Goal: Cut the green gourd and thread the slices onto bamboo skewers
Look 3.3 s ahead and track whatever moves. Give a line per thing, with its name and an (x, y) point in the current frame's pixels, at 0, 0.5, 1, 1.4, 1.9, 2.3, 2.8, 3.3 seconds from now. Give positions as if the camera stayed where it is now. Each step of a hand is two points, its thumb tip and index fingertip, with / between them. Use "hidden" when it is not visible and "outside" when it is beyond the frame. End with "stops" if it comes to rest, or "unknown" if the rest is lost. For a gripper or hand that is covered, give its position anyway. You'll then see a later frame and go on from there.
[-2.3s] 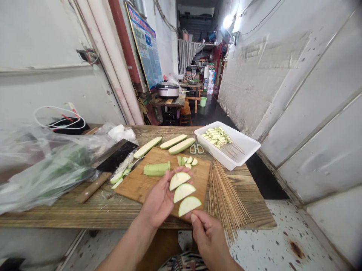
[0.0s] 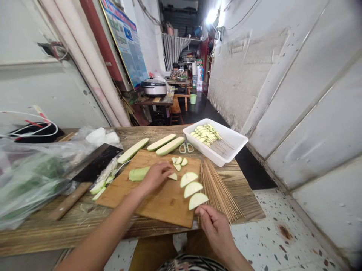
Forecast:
bamboo skewer with gourd slices: (196, 195) (189, 201) (184, 204) (185, 204) (185, 204) (185, 204) (186, 204) (186, 198)
half-moon gourd slice: (189, 179) (181, 184) (176, 188) (176, 188) (176, 188) (177, 188) (178, 187) (179, 182)
left hand: (174, 169)/(174, 169) (169, 171)/(170, 169) (165, 172)/(168, 170) (165, 172)/(169, 170) (166, 174)/(169, 170) (168, 174)/(171, 171) (171, 177)/(175, 174) (174, 174)/(176, 171)
right hand: (201, 209)/(195, 215) (195, 217)/(190, 223) (191, 219)/(186, 228) (192, 220)/(186, 227) (192, 219)/(187, 227) (192, 219)/(186, 227) (191, 217)/(187, 229) (190, 212)/(186, 220)

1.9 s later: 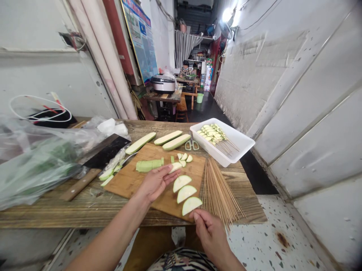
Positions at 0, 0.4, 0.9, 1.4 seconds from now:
left hand: (172, 168)/(176, 165) (174, 169)/(178, 166) (178, 172)/(181, 169) (180, 169)/(182, 167)

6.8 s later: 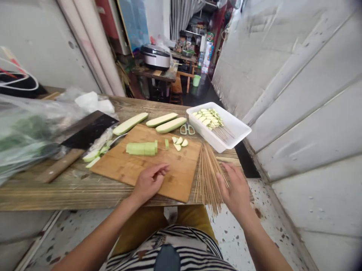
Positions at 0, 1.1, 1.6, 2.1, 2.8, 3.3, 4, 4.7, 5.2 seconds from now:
bamboo skewer: hidden hidden (207, 185) (182, 176) (171, 190) (171, 189) (172, 190) (169, 181) (171, 181)
half-moon gourd slice: hidden hidden (158, 146) (156, 151) (153, 161) (154, 161) (155, 160) (160, 154) (163, 156)
left hand: (162, 175)/(169, 167) (164, 143)/(163, 132) (161, 153)/(163, 140) (149, 146)/(162, 147) (147, 156)/(159, 151) (148, 156)/(159, 150) (151, 156)/(159, 149) (156, 148)/(163, 146) (159, 149)/(166, 147)
right hand: (220, 175)/(221, 166) (226, 179)/(221, 174) (212, 188)/(204, 183) (194, 197)/(186, 187) (183, 210)/(174, 198) (182, 208)/(174, 197) (182, 208)/(174, 196) (175, 191)/(165, 188) (175, 190)/(165, 187)

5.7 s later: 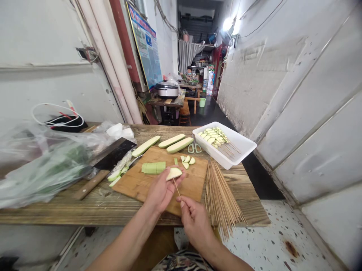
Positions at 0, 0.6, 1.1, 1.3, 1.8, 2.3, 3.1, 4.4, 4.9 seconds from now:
bamboo skewer: (179, 195) (179, 196) (178, 185) (178, 184) (178, 185) (178, 185) (179, 185) (182, 192) (182, 191)
half-moon gourd slice: (174, 173) (173, 174) (174, 173) (175, 174) (176, 176) (176, 176) (177, 177) (180, 181) (181, 179)
left hand: (171, 168)/(177, 167) (170, 166)/(178, 165) (168, 165)/(178, 164) (170, 167)/(179, 165) (172, 169)/(180, 168) (172, 170)/(180, 168) (173, 170)/(181, 169) (177, 174)/(184, 174) (174, 170)/(185, 170)
right hand: (182, 202)/(174, 199) (182, 202)/(174, 193) (183, 201)/(177, 183) (184, 202)/(177, 185) (183, 200)/(176, 186) (182, 200)/(176, 186) (183, 197)/(176, 186) (183, 194)/(177, 185) (183, 192)/(178, 183)

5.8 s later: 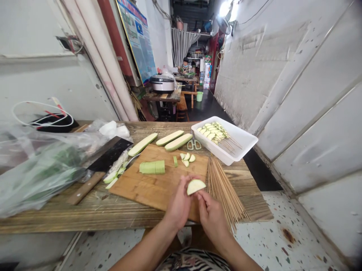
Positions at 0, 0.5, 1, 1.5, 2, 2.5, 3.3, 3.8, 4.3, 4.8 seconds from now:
bamboo skewer: (199, 194) (208, 199) (201, 204) (181, 196) (183, 193) (182, 200) stops
half-moon gourd slice: (196, 186) (206, 192) (199, 198) (189, 208) (192, 207) (191, 216) (192, 217) stops
half-moon gourd slice: hidden hidden (164, 166) (157, 170) (165, 167) (161, 165) (159, 165) (161, 166) (165, 169) (166, 168)
left hand: (185, 178)/(194, 175) (176, 166)/(179, 156) (165, 173)/(170, 161) (158, 164)/(162, 158) (164, 161)/(172, 157) (155, 160)/(167, 156) (151, 159)/(166, 156) (157, 160)/(166, 156) (163, 163)/(169, 160) (164, 162)/(171, 159)
right hand: (201, 195)/(193, 196) (210, 201)/(203, 200) (205, 208)/(197, 212) (194, 217)/(185, 219) (197, 218)/(189, 219) (198, 229)/(190, 228) (198, 231)/(191, 227) (198, 234)/(190, 228) (196, 233)/(189, 232) (195, 233)/(188, 235)

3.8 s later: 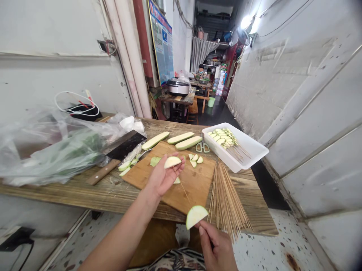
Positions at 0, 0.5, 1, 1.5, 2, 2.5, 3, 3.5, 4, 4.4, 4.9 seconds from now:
bamboo skewer: (188, 198) (188, 198) (188, 198) (196, 194) (196, 199) (200, 208) (202, 205) stops
half-moon gourd slice: (196, 216) (196, 216) (194, 215) (199, 234) hidden hidden hidden hidden hidden hidden hidden
half-moon gourd slice: (173, 162) (176, 164) (177, 164) (194, 172) (199, 181) (204, 189) (201, 188) (204, 188) stops
left hand: (170, 155)/(178, 153) (175, 159)/(181, 157) (176, 158)/(183, 157) (191, 163)/(198, 163) (193, 169)/(203, 169) (199, 178)/(209, 179) (189, 173)/(208, 176) (197, 178)/(208, 179) (199, 177)/(208, 178) stops
right hand: (201, 230)/(194, 224) (200, 229)/(193, 228) (198, 229)/(191, 230) (197, 197)/(189, 203) (200, 213)/(191, 212) (200, 218)/(194, 205) (204, 214)/(195, 214) (207, 213)/(197, 217) (207, 215)/(196, 214) (206, 214)/(195, 211) (208, 212)/(198, 217)

